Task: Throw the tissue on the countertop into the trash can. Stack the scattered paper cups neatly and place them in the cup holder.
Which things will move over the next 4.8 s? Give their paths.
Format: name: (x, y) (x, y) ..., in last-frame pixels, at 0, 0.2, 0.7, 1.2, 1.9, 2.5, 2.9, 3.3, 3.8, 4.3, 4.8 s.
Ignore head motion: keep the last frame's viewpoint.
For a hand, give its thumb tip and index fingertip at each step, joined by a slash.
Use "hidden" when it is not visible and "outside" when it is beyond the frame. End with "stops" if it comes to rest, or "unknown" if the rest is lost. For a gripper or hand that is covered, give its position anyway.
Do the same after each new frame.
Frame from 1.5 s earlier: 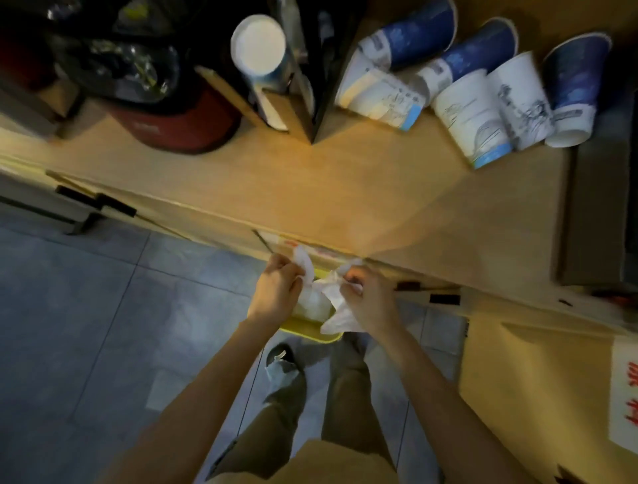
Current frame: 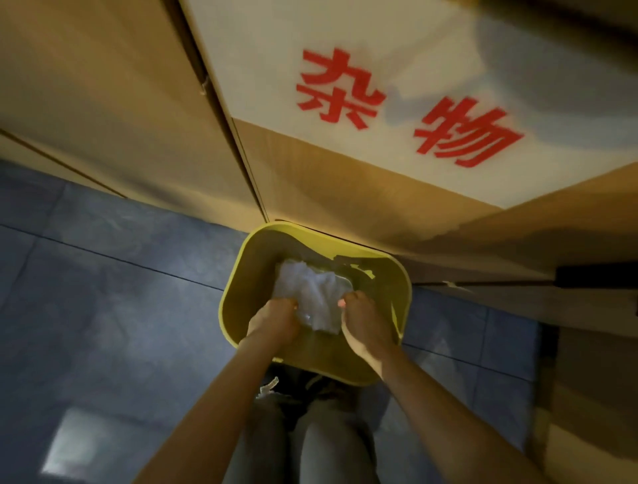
right hand: (346, 303)/(341, 299) (355, 288)/(354, 299) unknown

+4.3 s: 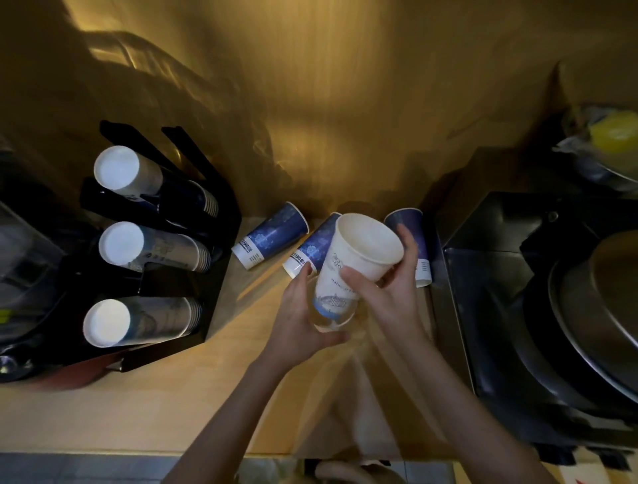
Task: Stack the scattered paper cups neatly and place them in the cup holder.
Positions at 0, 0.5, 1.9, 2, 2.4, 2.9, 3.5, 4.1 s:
white paper cup with light blue base: (354, 265) (330, 297) (322, 306) (317, 308) hidden hidden hidden hidden
white paper cup with light blue base: (330, 313) (326, 317) (325, 321) (322, 323) (329, 316) (394, 315) (419, 321) (420, 315)
white paper cup with statue drawing: (369, 268) (369, 268) (356, 263) (344, 278) (331, 299) (399, 299) (425, 310) (425, 310)
dark blue paper cup: (313, 247) (313, 247) (313, 247) (313, 247) (313, 247) (313, 247) (313, 247) (336, 231)
left hand: (350, 337)/(311, 262) (347, 328)/(317, 270) (341, 336)/(318, 286) (341, 335)/(317, 282) (339, 332)/(315, 284) (407, 334)/(379, 265) (421, 343)/(409, 284) (352, 231)/(345, 215)
right hand: (341, 272)/(392, 224) (318, 325)/(347, 268) (330, 299)/(360, 254) (322, 315)/(355, 262) (315, 325)/(346, 272) (377, 323)/(419, 274) (430, 283)/(434, 281) (398, 219)/(410, 209)

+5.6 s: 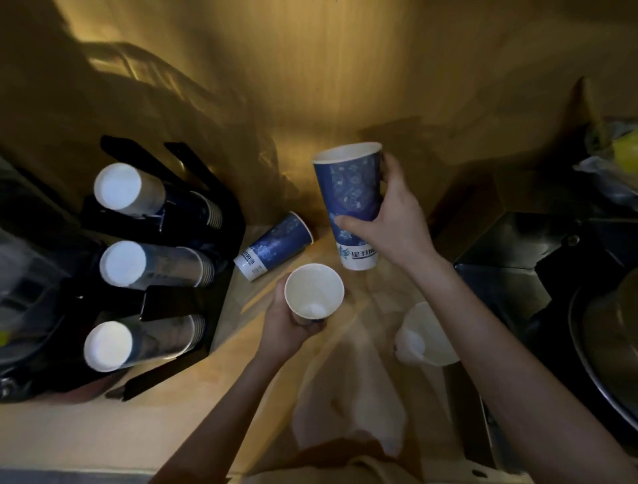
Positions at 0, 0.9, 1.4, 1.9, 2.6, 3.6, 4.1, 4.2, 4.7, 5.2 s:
dark blue paper cup: (275, 245) (275, 245) (275, 245) (283, 240) (266, 232) (315, 257) (316, 258) (313, 258) (235, 280) (113, 252)
dark blue paper cup: (314, 294) (311, 316) (312, 305) (316, 281) (314, 282) (313, 292) (313, 294) (314, 293) (237, 226) (65, 123)
dark blue paper cup: (351, 205) (314, 289) (317, 273) (315, 263) (316, 265) (314, 283) (315, 282) (314, 281) (238, 252) (119, 240)
left hand: (327, 324)/(299, 274) (327, 326)/(298, 275) (321, 310)/(301, 257) (282, 262)/(260, 234) (268, 271)/(246, 237) (327, 290)/(298, 233) (325, 281)/(295, 237) (311, 259)/(294, 238) (197, 250)/(246, 269) (110, 244)/(66, 173)
right hand: (333, 219)/(380, 150) (310, 322)/(334, 269) (303, 305)/(337, 255) (301, 289)/(337, 245) (302, 294)/(337, 248) (306, 296)/(338, 249) (303, 294)/(333, 251) (303, 294)/(331, 249) (257, 282)/(245, 233) (81, 230)/(107, 164)

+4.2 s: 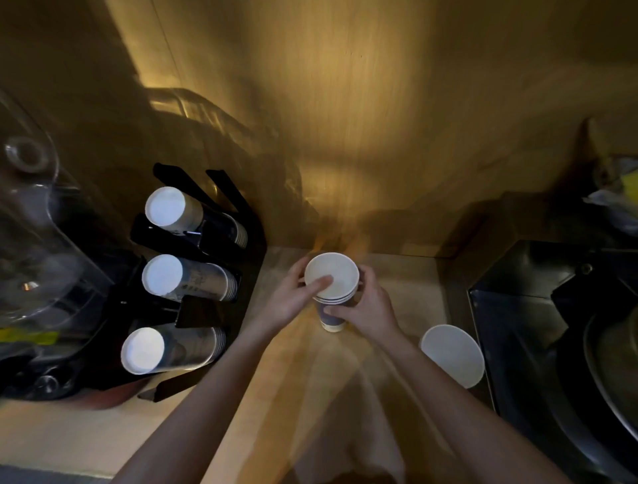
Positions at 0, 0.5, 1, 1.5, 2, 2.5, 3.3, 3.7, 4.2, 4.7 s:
white paper cup with light blue base: (451, 358) (451, 358) (451, 358) (451, 358) (451, 358) (451, 358) (451, 358) (451, 358) (451, 358) (441, 374)
dark blue paper cup: (332, 277) (256, 297) (146, 266) hidden hidden hidden hidden hidden hidden hidden
dark blue paper cup: (332, 311) (269, 243) (147, 155) (122, 149) (155, 172) (176, 197) (182, 207) stops
dark blue paper cup: (332, 300) (260, 271) (151, 256) hidden hidden hidden hidden hidden hidden hidden
left hand: (331, 278)/(315, 259) (234, 262)/(273, 283) (169, 253)/(135, 194) (84, 159)/(28, 70) (122, 162)/(78, 105) (173, 204)/(141, 164) (184, 199)/(148, 154) (313, 268)/(303, 218) (423, 344)/(405, 306) (422, 346)/(421, 360)
right hand: (321, 311)/(350, 270) (282, 296)/(276, 250) (149, 240)/(170, 187) (127, 213)/(157, 153) (161, 222)/(184, 172) (173, 208)/(187, 177) (197, 209)/(195, 179) (328, 260)/(335, 220) (462, 354)/(488, 324) (472, 365)/(466, 363)

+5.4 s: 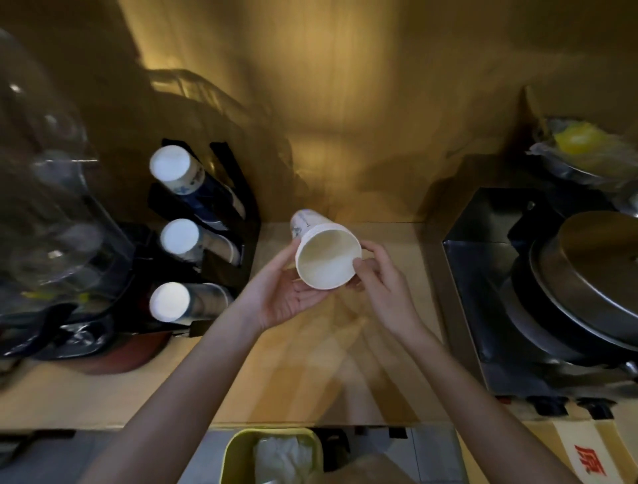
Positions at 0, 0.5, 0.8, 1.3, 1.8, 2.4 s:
white paper cup with light blue base: (317, 239) (192, 238) (141, 264) (114, 300) (144, 301) (166, 301)
left hand: (303, 241)/(327, 266) (210, 304)/(176, 240) (153, 325)/(115, 247) (121, 324)/(80, 262) (162, 317)/(132, 271) (180, 317)/(155, 272)
right hand: (352, 259)/(350, 247) (193, 284)/(211, 243) (135, 322)/(155, 257) (132, 334)/(161, 261) (163, 316)/(169, 283) (177, 306)/(183, 294)

